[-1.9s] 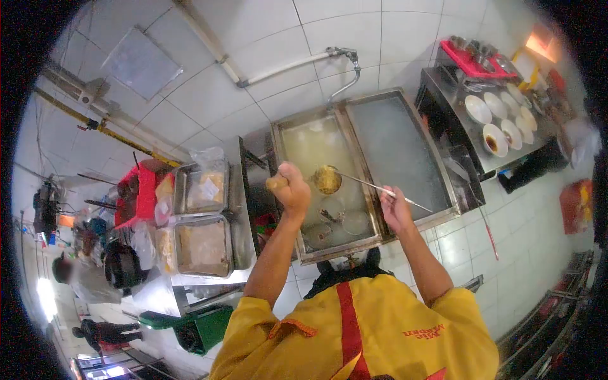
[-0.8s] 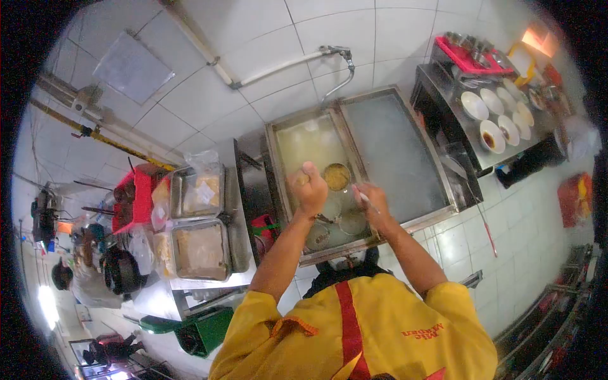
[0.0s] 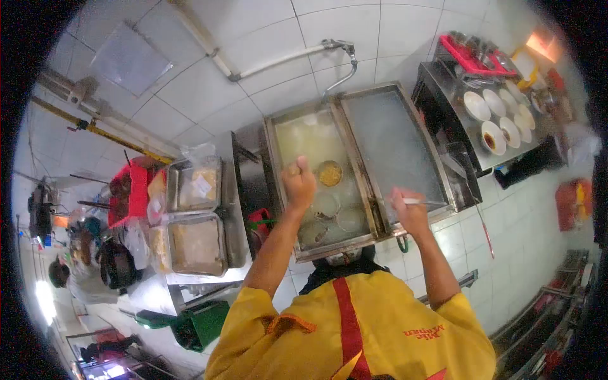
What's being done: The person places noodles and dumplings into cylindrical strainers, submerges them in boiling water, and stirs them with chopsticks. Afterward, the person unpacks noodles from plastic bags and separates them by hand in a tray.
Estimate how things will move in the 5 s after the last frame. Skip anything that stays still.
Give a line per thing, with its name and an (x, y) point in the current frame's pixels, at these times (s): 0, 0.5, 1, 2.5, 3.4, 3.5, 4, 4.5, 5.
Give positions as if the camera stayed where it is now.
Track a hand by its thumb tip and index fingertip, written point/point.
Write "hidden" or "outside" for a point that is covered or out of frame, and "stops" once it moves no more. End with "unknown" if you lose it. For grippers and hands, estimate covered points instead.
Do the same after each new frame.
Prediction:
long metal chopsticks: (409, 201) (374, 223) (386, 232) (390, 266) (382, 254) (383, 255) (365, 235) (398, 227) (386, 251)
bunch of three noodle strainers: (330, 218) (330, 218) (332, 220) (332, 229) (330, 229) stops
left hand: (302, 158)/(304, 168) (304, 203)/(296, 184) (336, 221)/(334, 226) (335, 251)/(333, 254) (339, 252)/(336, 258) (339, 252)/(335, 258) (350, 263)/(337, 273) (342, 253)/(331, 264) (335, 244)/(329, 256)
right hand: (393, 194)/(390, 199) (368, 220)/(371, 220) (378, 228)/(380, 227) (381, 255)/(381, 256) (376, 249)/(376, 251) (378, 247)/(379, 248) (357, 228)/(356, 226) (381, 224)/(376, 224) (375, 243)/(375, 243)

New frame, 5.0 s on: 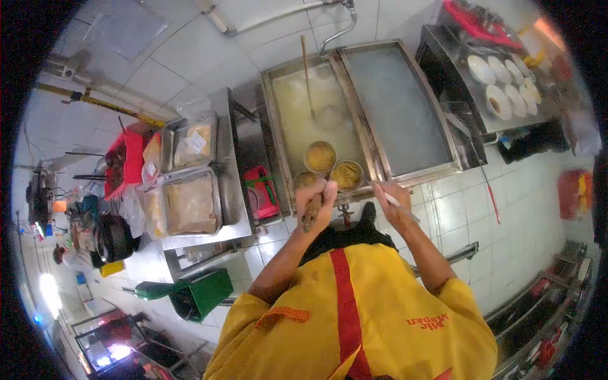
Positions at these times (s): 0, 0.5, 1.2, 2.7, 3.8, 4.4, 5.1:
long metal chopsticks: (389, 198) (389, 200) (329, 178) (367, 87) (324, 161) (342, 182) (386, 194)
wooden-handled noodle strainer: (329, 117) (329, 117) (329, 117) (329, 117) (338, 130) (344, 141) (345, 145)
bunch of three noodle strainers: (325, 172) (324, 174) (311, 179) (322, 172) (319, 170) (319, 170) (326, 173)
left hand: (334, 182)/(327, 196) (335, 186)/(328, 201) (362, 209)/(353, 214) (336, 191)/(327, 206) (333, 175)/(327, 173) (342, 176)/(339, 171) (337, 180)/(336, 177)
right hand: (378, 187)/(377, 188) (379, 190)/(380, 191) (321, 182)/(321, 177) (359, 87)/(358, 83) (333, 147)/(332, 140) (353, 181)/(339, 170) (375, 190)/(375, 188)

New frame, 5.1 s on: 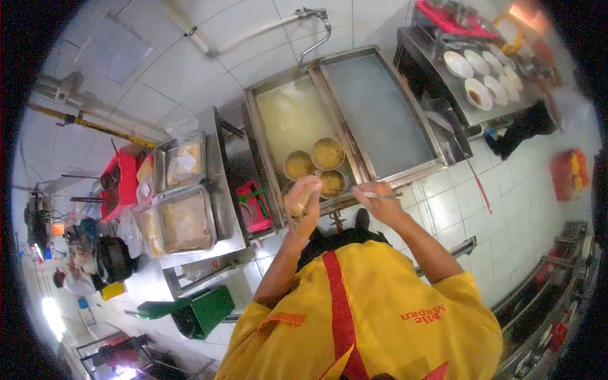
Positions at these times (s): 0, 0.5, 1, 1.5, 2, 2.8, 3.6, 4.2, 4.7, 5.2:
long metal chopsticks: (369, 195) (369, 203) (369, 169) (376, 170) (376, 174) (422, 168) (446, 156) (410, 131) hidden hidden
wooden-handled noodle strainer: (328, 153) (327, 154) (327, 154) (328, 154) (329, 154) (318, 136) (297, 102) stops
left hand: (319, 186)/(317, 183) (319, 185)/(317, 183) (321, 187)/(319, 184) (325, 189)/(323, 185) (326, 189)/(325, 186) (304, 111)/(314, 117) (243, 113)/(256, 111) (267, 314)/(276, 313) (242, 303)/(249, 302) (256, 310)/(263, 314)
right hand: (357, 192)/(358, 190) (361, 199)/(361, 198) (359, 160)/(359, 162) (366, 163)/(367, 168) (363, 163)/(365, 169) (421, 159)/(413, 162) (435, 142)/(426, 145) (422, 137)/(417, 125) (468, 162)/(460, 156) (410, 228)/(413, 221)

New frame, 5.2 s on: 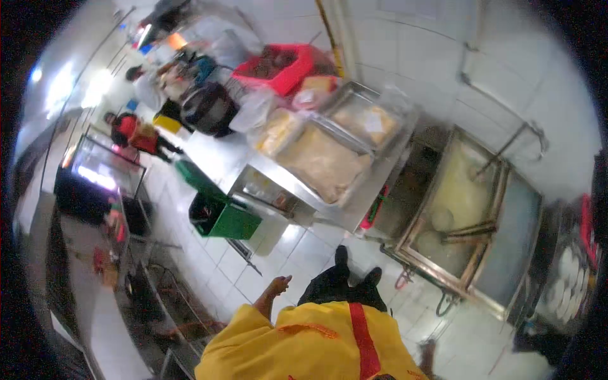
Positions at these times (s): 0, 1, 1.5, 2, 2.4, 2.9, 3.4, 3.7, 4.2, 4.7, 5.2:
black-handled mesh strainer: hidden (250, 66) (193, 69) (185, 150) (187, 153) (193, 144) (198, 145) (216, 152) (216, 155) (216, 153) (212, 150)
red plastic basket of leafy greens: (375, 207) (375, 207) (375, 207) (375, 207) (375, 207) (299, 200) (285, 199) (279, 198) stops
left hand: (292, 276)/(289, 283) (234, 55)/(239, 60) (143, 77)/(151, 80) (169, 127)/(172, 139) (168, 136)/(172, 145) (168, 136)/(170, 143) (167, 136)/(171, 139) (163, 137)/(168, 141) (162, 140)/(167, 145) (163, 138)/(168, 144) (166, 135)/(168, 145)
right hand: (440, 332)/(445, 330) (340, 254)/(343, 255) (328, 258)/(328, 255) (318, 237)/(320, 236) (278, 214)/(291, 208) (287, 201)/(295, 197) (282, 205)/(289, 201) (302, 197)/(309, 194) (291, 195)/(298, 192) (277, 193)/(283, 189) (285, 185)/(292, 180)

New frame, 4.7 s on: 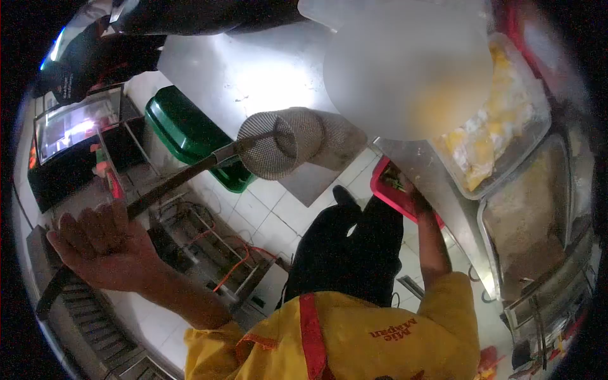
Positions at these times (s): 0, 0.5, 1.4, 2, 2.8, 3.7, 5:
black-handled mesh strainer: (278, 142) (269, 151) (293, 209) (392, 231) (403, 196) stops
left hand: (56, 232)/(81, 243) (53, 235)/(88, 257) (88, 235)/(143, 243) (365, 202)/(368, 218) (442, 245)/(432, 227) (452, 252)/(438, 232) (440, 253)/(433, 227)
right hand: (399, 179)/(406, 163) (417, 168)/(427, 153) unknown

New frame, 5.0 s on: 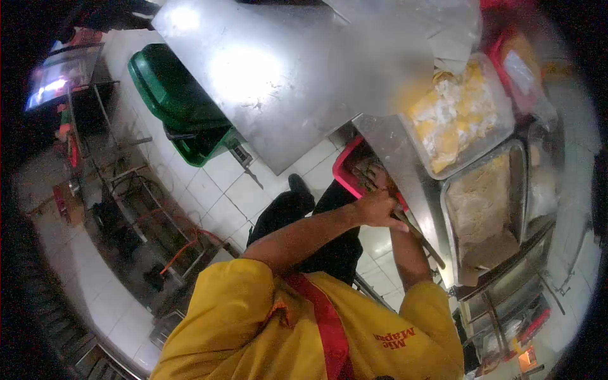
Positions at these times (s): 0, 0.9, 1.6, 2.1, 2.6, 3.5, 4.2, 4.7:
left hand: (403, 233)/(394, 211) (401, 230)/(389, 213) (396, 227)/(382, 213) (389, 222)/(376, 207) (372, 234)/(358, 210) (382, 236)/(377, 215) (377, 222)/(363, 202) (377, 220)/(365, 202)

